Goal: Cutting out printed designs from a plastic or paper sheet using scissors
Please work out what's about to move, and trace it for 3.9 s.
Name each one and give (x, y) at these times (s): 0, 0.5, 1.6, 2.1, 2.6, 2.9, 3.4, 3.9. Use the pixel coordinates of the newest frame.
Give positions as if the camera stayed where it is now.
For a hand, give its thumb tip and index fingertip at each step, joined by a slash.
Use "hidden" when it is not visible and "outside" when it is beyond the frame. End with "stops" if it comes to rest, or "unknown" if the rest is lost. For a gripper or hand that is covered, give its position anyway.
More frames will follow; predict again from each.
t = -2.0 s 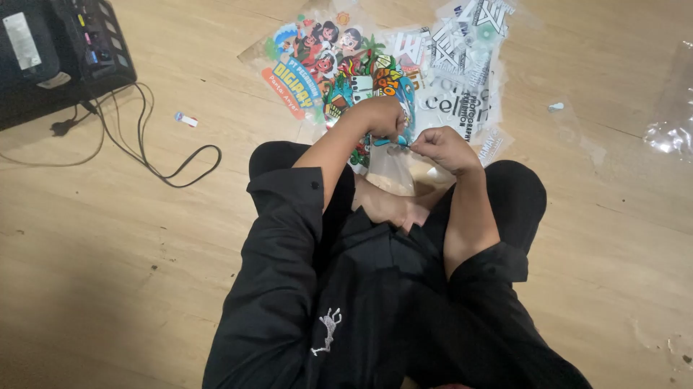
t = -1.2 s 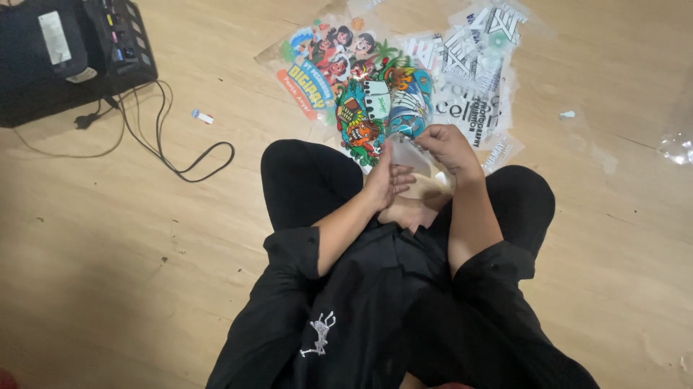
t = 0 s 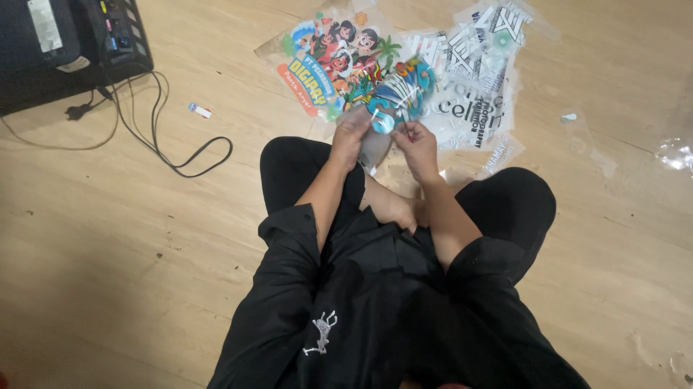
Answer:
small red-handled scissors: (402, 125) (389, 138) (394, 138) (392, 142) (394, 147) (395, 145) stops
left hand: (369, 120)/(368, 108) (380, 131)/(375, 122) (375, 125)/(375, 125) (380, 131)/(375, 127) (375, 126)/(372, 121) (374, 125)/(370, 121) (377, 128)/(374, 126) (379, 130)/(375, 124)
right hand: (392, 135)/(397, 128) (386, 143)/(395, 140) (383, 141)/(389, 143) (380, 144)/(387, 144) (399, 137)/(389, 156) (399, 135)/(390, 154) (401, 134)/(393, 153) (401, 134)/(395, 152)

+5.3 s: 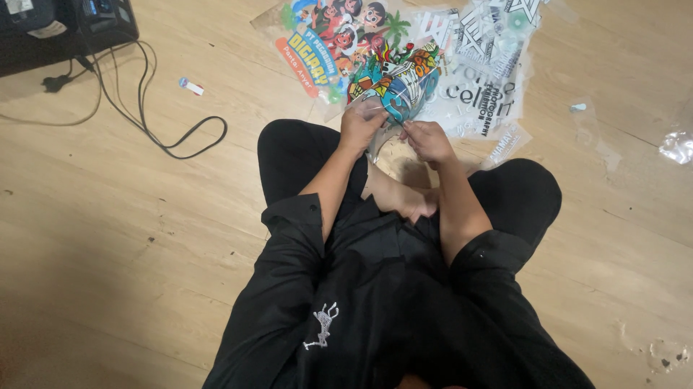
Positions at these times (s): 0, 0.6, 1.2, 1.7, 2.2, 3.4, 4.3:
left hand: (387, 116)/(384, 110) (391, 118)/(388, 110) (393, 119)/(388, 109) (386, 107)/(381, 100) (383, 108)/(373, 96) (384, 111)/(379, 97) (386, 113)/(379, 100)

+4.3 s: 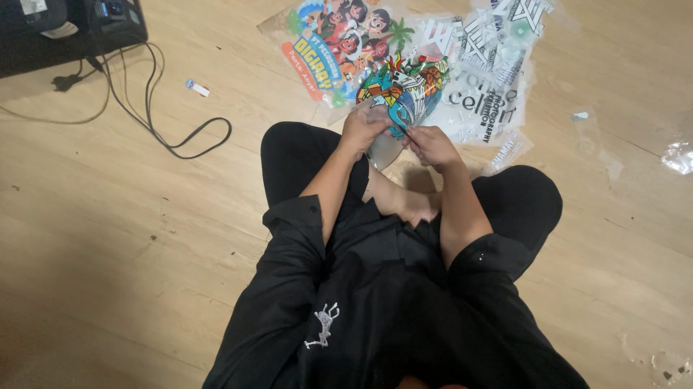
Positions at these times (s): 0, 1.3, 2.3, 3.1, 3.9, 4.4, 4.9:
right hand: (411, 126)/(406, 144) (410, 126)/(405, 143) (405, 131)/(400, 143) (409, 123)/(399, 140) (403, 130)/(398, 147) (403, 128)/(398, 149) (401, 128)/(393, 151)

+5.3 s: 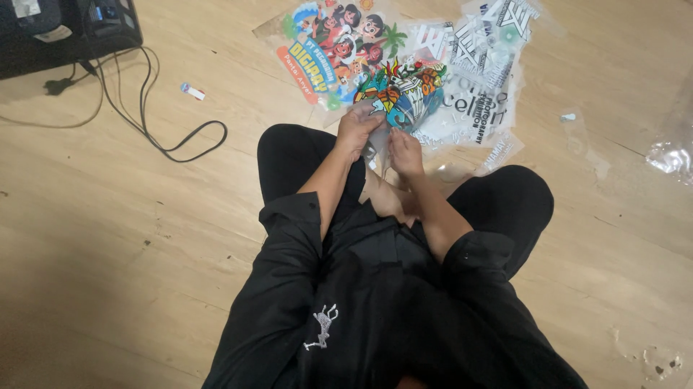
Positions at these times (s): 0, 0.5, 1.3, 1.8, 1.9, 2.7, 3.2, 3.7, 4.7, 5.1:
clear sheet with colorful ship and waves print: (397, 97) (399, 96) (403, 96) (403, 96) (404, 96) (400, 98) (407, 104) (410, 117) stops
left hand: (381, 118)/(374, 108) (383, 118)/(374, 109) (385, 118)/(381, 111) (385, 119)/(381, 111) (385, 119)/(381, 111) (385, 120)/(380, 112) (387, 126)/(386, 110) (382, 130)/(384, 113) (382, 132)/(387, 115) (383, 126)/(384, 105)
right hand: (394, 127)/(389, 150) (400, 122)/(391, 147) (402, 121)/(391, 146) (402, 122)/(392, 145) (403, 121)/(392, 145) (402, 123)/(392, 147) (409, 123)/(405, 146) stops

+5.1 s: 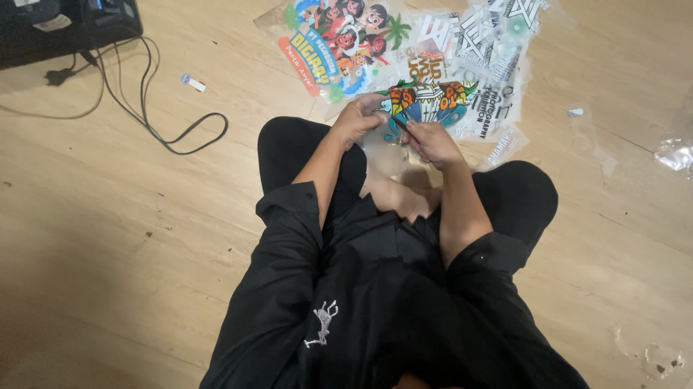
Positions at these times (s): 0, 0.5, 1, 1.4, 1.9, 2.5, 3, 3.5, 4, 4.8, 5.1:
left hand: (386, 120)/(388, 98) (386, 120)/(386, 97) (387, 116)/(382, 91) (387, 116)/(380, 91) (385, 117)/(383, 97) (383, 119)/(383, 94) (382, 119)/(383, 90) (385, 118)/(383, 90) (384, 118)/(382, 90) (383, 136)/(388, 118) (383, 133)/(390, 118)
right hand: (409, 121)/(407, 141) (408, 118)/(402, 139) (403, 118)/(392, 133) (403, 119)/(391, 135) (404, 123)/(392, 137) (404, 121)/(393, 134) (406, 119)/(391, 134) (404, 118)/(393, 136) (406, 121)/(398, 134) (412, 134)/(412, 146) (411, 131)/(409, 144)

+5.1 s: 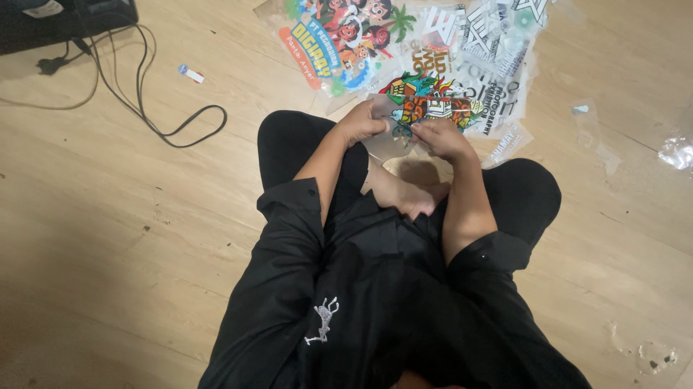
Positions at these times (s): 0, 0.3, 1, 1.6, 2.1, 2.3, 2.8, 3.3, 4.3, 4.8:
clear sheet with colorful ship and waves print: (422, 108) (422, 109) (421, 110) (423, 106) (425, 105) (425, 105) (423, 106) (423, 104) (414, 114) (404, 114)
left hand: (386, 128)/(392, 113) (384, 131)/(392, 115) (387, 134)/(393, 118) (392, 130)/(394, 103) (396, 128)/(398, 94) (393, 128)/(397, 93) (389, 133)/(398, 102) (389, 112)/(394, 92) (388, 110)/(397, 103) (393, 115)/(394, 109)

